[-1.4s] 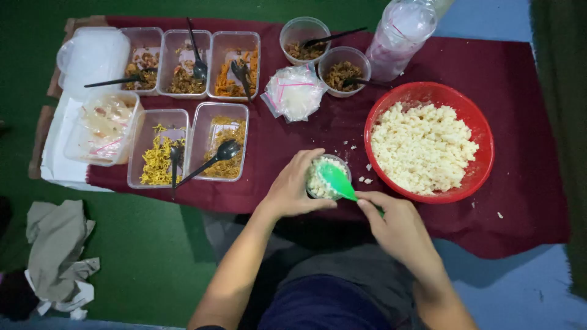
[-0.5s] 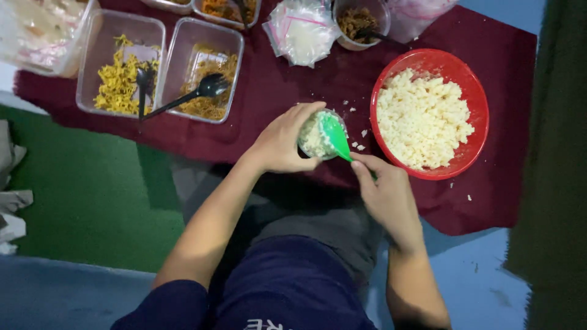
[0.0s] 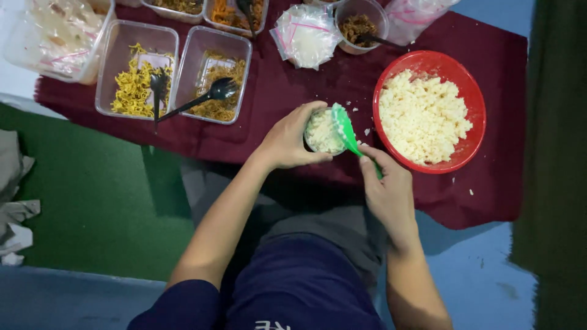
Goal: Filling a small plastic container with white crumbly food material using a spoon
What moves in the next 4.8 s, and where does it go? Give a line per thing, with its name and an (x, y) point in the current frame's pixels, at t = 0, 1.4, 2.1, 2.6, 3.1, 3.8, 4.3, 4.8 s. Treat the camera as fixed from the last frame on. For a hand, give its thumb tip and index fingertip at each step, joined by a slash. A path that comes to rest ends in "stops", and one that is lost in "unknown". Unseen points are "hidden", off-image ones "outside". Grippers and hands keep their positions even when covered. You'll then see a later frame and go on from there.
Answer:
left hand: (329, 163)/(325, 104) (335, 157)/(331, 101) (333, 153)/(325, 97) (335, 152)/(327, 95) (334, 152)/(327, 95) (329, 148)/(327, 98) (332, 150)/(324, 98) (335, 154)/(329, 98)
right hand: (366, 156)/(359, 145) (357, 162)/(349, 150) (358, 162)/(350, 150) (357, 159)/(348, 148) (362, 161)/(354, 148) (355, 160)/(346, 148) (362, 159)/(354, 145) (358, 160)/(350, 149)

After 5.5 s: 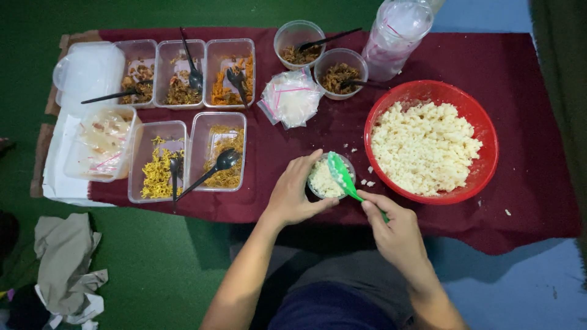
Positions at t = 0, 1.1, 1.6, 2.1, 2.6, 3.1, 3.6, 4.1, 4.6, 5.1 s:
green plastic spoon: (346, 181) (345, 187) (349, 185) (347, 185) (348, 186) (345, 192) (344, 191) (344, 191) (345, 192) (345, 182)
left hand: (335, 204)/(322, 150) (336, 205)/(321, 150) (336, 204)/(321, 151) (336, 204)/(321, 150) (323, 197)/(306, 159) (272, 329)/outside unknown

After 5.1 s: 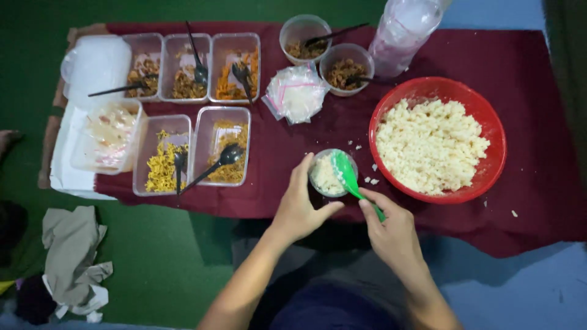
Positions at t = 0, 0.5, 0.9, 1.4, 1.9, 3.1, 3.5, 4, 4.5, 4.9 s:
left hand: (340, 205)/(309, 154) (341, 200)/(321, 150) (339, 199)/(325, 151) (340, 201)/(321, 148) (342, 205)/(326, 149) (341, 206)/(324, 153) stops

